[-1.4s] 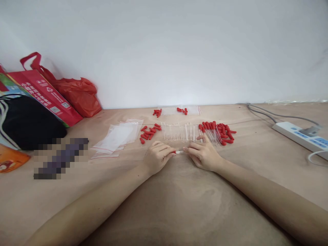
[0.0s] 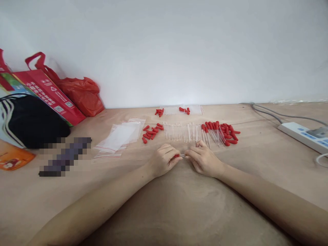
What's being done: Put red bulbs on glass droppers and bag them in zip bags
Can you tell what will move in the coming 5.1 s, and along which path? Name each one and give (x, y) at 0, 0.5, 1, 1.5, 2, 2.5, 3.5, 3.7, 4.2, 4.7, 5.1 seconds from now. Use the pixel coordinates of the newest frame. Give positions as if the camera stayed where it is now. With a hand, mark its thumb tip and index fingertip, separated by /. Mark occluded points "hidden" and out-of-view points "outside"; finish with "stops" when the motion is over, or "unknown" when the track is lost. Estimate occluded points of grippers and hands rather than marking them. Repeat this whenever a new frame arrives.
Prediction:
red rubber bulb: (176, 156) (173, 154) (174, 154) (173, 154) (174, 155) (202, 118) (212, 122) (212, 122) hidden hidden hidden
clear glass dropper tube: (184, 156) (185, 153) (185, 153) (184, 153) (184, 154) (208, 126) hidden hidden hidden hidden hidden
red rubber bulb: hidden hidden hidden hidden hidden hidden hidden (151, 133) (155, 132) (175, 146) (174, 147)
clear glass dropper tube: hidden hidden hidden hidden hidden hidden hidden hidden (203, 128) (185, 144) (184, 148)
left hand: (182, 158)/(180, 159) (181, 157)/(179, 154) (180, 156)/(178, 156) (179, 157)/(179, 156) (182, 157)/(180, 155) (173, 149)/(170, 134) (156, 133)/(156, 130) (156, 133)/(156, 133) (161, 132)/(160, 131) (177, 149)/(179, 148) (177, 149)/(178, 148)
right hand: (189, 156)/(185, 158) (188, 154)/(188, 155) (192, 154)/(188, 154) (190, 155)/(187, 156) (187, 155)/(185, 156) (208, 128)/(207, 128) (205, 138)/(207, 141) (205, 138)/(207, 141) (204, 131)/(205, 132) (192, 147)/(191, 148) (190, 150)/(190, 152)

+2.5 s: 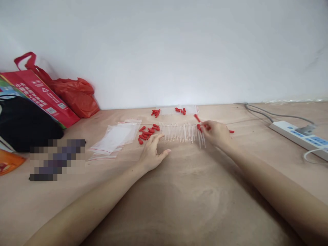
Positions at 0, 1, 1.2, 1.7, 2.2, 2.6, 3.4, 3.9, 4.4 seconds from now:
red rubber bulb: (197, 118) (207, 122) (207, 122) hidden hidden hidden hidden hidden hidden
red rubber bulb: hidden hidden (147, 135) (150, 133) (171, 147) (169, 148) (172, 155) stops
clear glass dropper tube: hidden hidden hidden (198, 128) (180, 145) (179, 148) (181, 152) (180, 153) (179, 154)
left hand: (168, 150)/(165, 135) (152, 134)/(151, 132) (152, 134)/(152, 134) (156, 133)/(155, 132) (172, 150)/(174, 149) (172, 150)/(173, 149) (175, 156)/(176, 157) (175, 156)/(177, 156) (176, 158)/(179, 158)
right hand: (203, 128)/(202, 128) (200, 138)/(202, 141) (200, 138)/(202, 141) (199, 131)/(199, 132) (187, 147)/(186, 148) (185, 151)/(185, 152) (189, 150)/(188, 155) (188, 153)/(185, 156) (180, 154)/(183, 162)

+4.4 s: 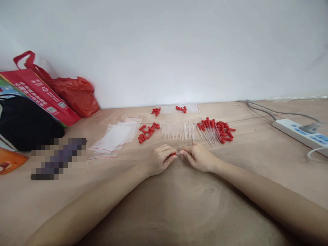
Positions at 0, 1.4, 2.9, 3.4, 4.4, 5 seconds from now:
red rubber bulb: (172, 155) (206, 122) hidden hidden hidden hidden
red rubber bulb: hidden hidden (166, 142) (169, 143) (169, 152) (169, 152)
clear glass dropper tube: hidden hidden (184, 137) (180, 143) (179, 151) (179, 151)
left hand: (177, 156)/(179, 157) (171, 151)/(173, 148) (169, 145)/(168, 142) (171, 147)/(165, 144) (174, 154)/(176, 154) (175, 153)/(177, 153)
right hand: (181, 153)/(184, 160) (204, 129)/(206, 129) (192, 146)/(186, 140) (186, 148)/(185, 147) (187, 153)/(183, 152) (183, 154)/(182, 153)

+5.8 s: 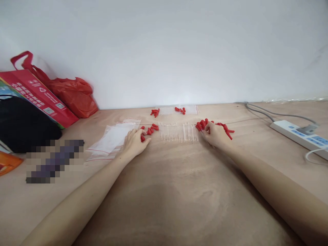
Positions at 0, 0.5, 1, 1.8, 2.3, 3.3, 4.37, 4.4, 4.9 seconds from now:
red rubber bulb: hidden hidden hidden (168, 146) (169, 145) (168, 155) (172, 148) (174, 143) hidden
clear glass dropper tube: hidden hidden hidden (180, 146) (180, 144) (180, 155) (182, 147) (184, 143) hidden
left hand: (149, 139)/(146, 134) (151, 135)/(146, 133) (150, 130)/(147, 134) (170, 151)/(168, 147) (170, 150)/(167, 146) (174, 157)/(174, 158) (172, 153)/(173, 146) (171, 152)/(171, 143) (151, 138)/(148, 136)
right hand: (205, 131)/(206, 132) (197, 133)/(200, 136) (196, 133)/(196, 134) (188, 151)/(181, 149) (188, 150)/(183, 149) (186, 155)/(180, 155) (188, 147)/(184, 148) (190, 145)/(186, 146) (200, 132)/(199, 134)

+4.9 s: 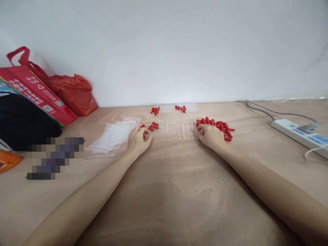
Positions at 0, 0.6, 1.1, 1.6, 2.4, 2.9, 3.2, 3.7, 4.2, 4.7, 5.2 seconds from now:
red rubber bulb: hidden hidden hidden (168, 143) (168, 146) (169, 154) (169, 155) (170, 155) (192, 126) (194, 125) hidden
clear glass dropper tube: hidden hidden hidden (183, 140) (178, 147) (180, 152) (180, 154) (180, 154) (199, 131) hidden hidden
left hand: (151, 136)/(148, 134) (148, 136)/(146, 134) (143, 134)/(143, 130) (167, 147)/(171, 145) (171, 149)/(173, 147) (174, 155)/(176, 156) (174, 156)/(175, 157) (175, 156)/(177, 156) (158, 142)/(157, 135) (143, 137)/(140, 134) (144, 139)/(139, 134)
right hand: (200, 131)/(199, 132) (196, 131)/(196, 130) (192, 127)/(194, 127) (192, 146)/(187, 144) (184, 151)/(179, 151) (193, 152)/(181, 152) (186, 155)/(179, 154) (184, 155)/(178, 156) (197, 133)/(196, 130) (199, 129)/(199, 130) (194, 132)/(194, 132)

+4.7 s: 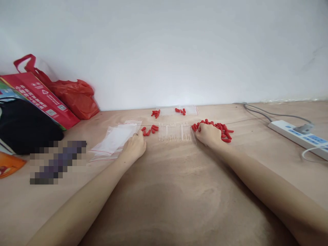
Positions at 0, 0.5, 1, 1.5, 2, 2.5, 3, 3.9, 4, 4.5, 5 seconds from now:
red rubber bulb: hidden hidden (140, 136) (171, 149) (172, 149) (173, 153) (173, 158) (171, 157) (171, 156) (195, 124) hidden
clear glass dropper tube: hidden hidden (195, 129) (183, 149) (183, 150) (183, 154) (183, 158) (181, 156) (181, 156) (199, 130) hidden
left hand: (145, 140)/(142, 136) (146, 141)/(141, 136) (140, 138)/(141, 133) (173, 152)/(173, 151) (174, 153)/(175, 150) (175, 155)/(178, 154) (178, 160)/(177, 161) (176, 158)/(176, 159) (176, 158)/(177, 156) (169, 152)/(169, 149) (145, 136)/(139, 133)
right hand: (199, 131)/(200, 132) (194, 134)/(194, 134) (196, 132)/(196, 132) (191, 152)/(184, 151) (190, 153)/(183, 152) (188, 157)/(183, 157) (188, 159)/(184, 160) (185, 158)/(181, 157) (186, 157)/(184, 158) (199, 129)/(198, 129) (190, 130)/(190, 126)

